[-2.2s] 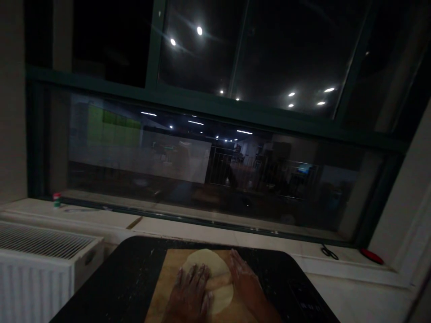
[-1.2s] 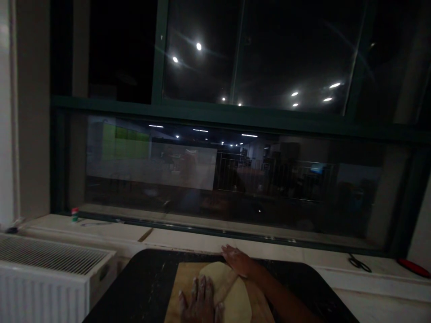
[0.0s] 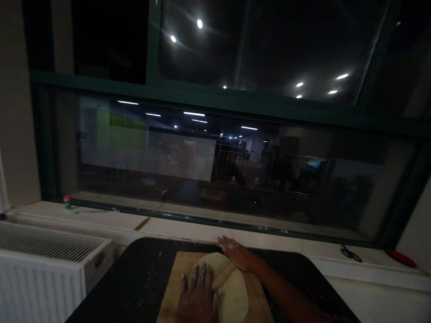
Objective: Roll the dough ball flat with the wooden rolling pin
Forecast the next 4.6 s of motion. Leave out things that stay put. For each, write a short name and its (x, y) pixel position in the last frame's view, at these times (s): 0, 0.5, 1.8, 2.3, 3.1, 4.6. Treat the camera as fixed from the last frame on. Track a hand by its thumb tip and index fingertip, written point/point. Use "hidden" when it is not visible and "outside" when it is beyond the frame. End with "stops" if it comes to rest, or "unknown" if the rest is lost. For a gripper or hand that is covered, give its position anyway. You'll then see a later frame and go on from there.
wooden rolling pin: (223, 275) (223, 276) (222, 275) (229, 322) (231, 300) (222, 262)
left hand: (216, 291)/(212, 269) (215, 292)/(214, 270) (207, 278)/(212, 264) (214, 289)/(221, 272) (218, 283)/(222, 261) (217, 244)/(215, 248)

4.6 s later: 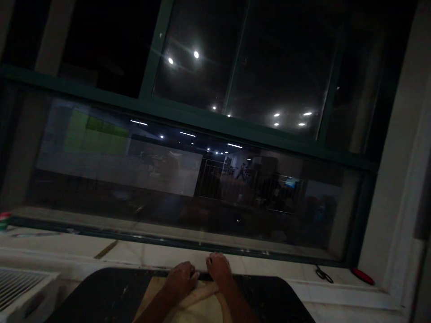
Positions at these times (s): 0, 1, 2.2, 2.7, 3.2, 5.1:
wooden rolling pin: (200, 294) (209, 319) outside (202, 298) (203, 293) (198, 314)
left hand: (196, 271)/(193, 277) (198, 306)/(198, 285) (183, 303)/(185, 291) unknown
right hand: (209, 257)/(210, 261) (217, 302)/(214, 291) (221, 311)/(220, 303) (223, 283)/(222, 283) unknown

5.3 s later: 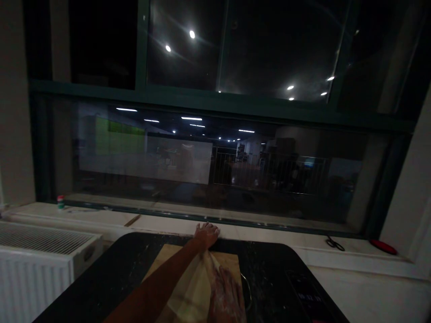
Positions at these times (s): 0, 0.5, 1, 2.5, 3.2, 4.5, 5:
wooden rolling pin: (210, 266) (214, 267) (211, 267) (201, 291) (196, 306) (198, 299) (196, 278)
left hand: (217, 240)/(217, 232) (224, 241)/(224, 233) (218, 242)/(218, 233) (182, 266)/(189, 256) (174, 287)/(182, 266) (171, 304)/(182, 276) (171, 279)/(184, 270)
right hand: (219, 288)/(215, 269) (221, 291)/(212, 273) (221, 290)/(210, 278) (228, 264)/(222, 257) (221, 292)/(219, 276) (224, 303)/(222, 283) (213, 251)/(214, 249)

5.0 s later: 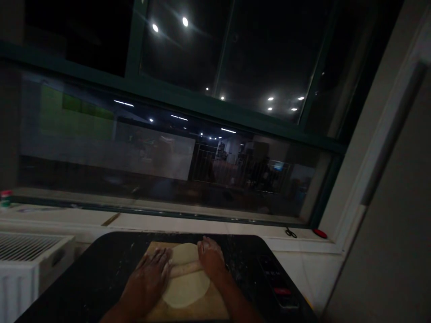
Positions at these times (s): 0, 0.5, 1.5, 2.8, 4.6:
wooden rolling pin: (184, 269) (184, 267) (184, 254) (185, 247) (193, 244)
left hand: (160, 273)/(173, 263) (165, 262)/(171, 248) (167, 242)/(169, 234) (175, 237)/(178, 231) (189, 227)/(185, 223)

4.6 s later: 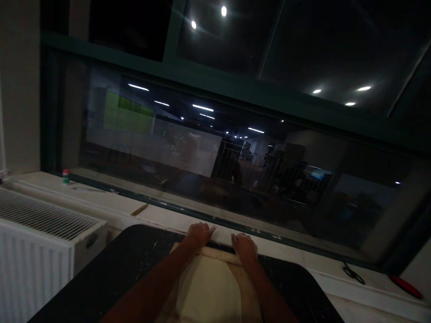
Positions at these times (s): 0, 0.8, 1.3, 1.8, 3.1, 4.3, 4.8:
wooden rolling pin: (219, 256) (216, 304) outside (223, 298) (220, 297) (218, 298) (217, 277)
left hand: (215, 234)/(212, 227) (199, 293)/(206, 280) (201, 320)/(212, 291) (206, 282)/(210, 261) (203, 286)/(208, 264) (203, 300)/(208, 272) (205, 281)/(207, 262)
right hand: (234, 234)/(237, 241) outside/(232, 297) (237, 322)/(233, 299) (240, 276)/(235, 263) unknown

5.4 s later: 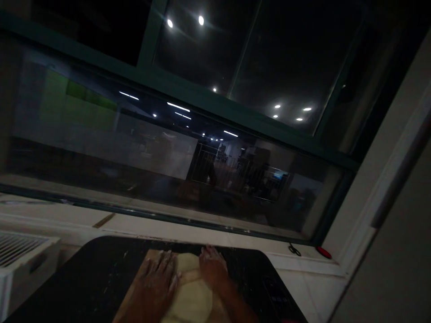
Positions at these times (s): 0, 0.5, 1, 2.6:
wooden rolling pin: (190, 275) (194, 313) (194, 274) (196, 276)
left hand: (175, 277)/(179, 262) (177, 315)/(188, 292) (178, 264)/(181, 249) (178, 269)/(182, 255)
right hand: (203, 257)/(201, 251) outside/(212, 300) (205, 243)/(204, 242) (209, 259)/(207, 255)

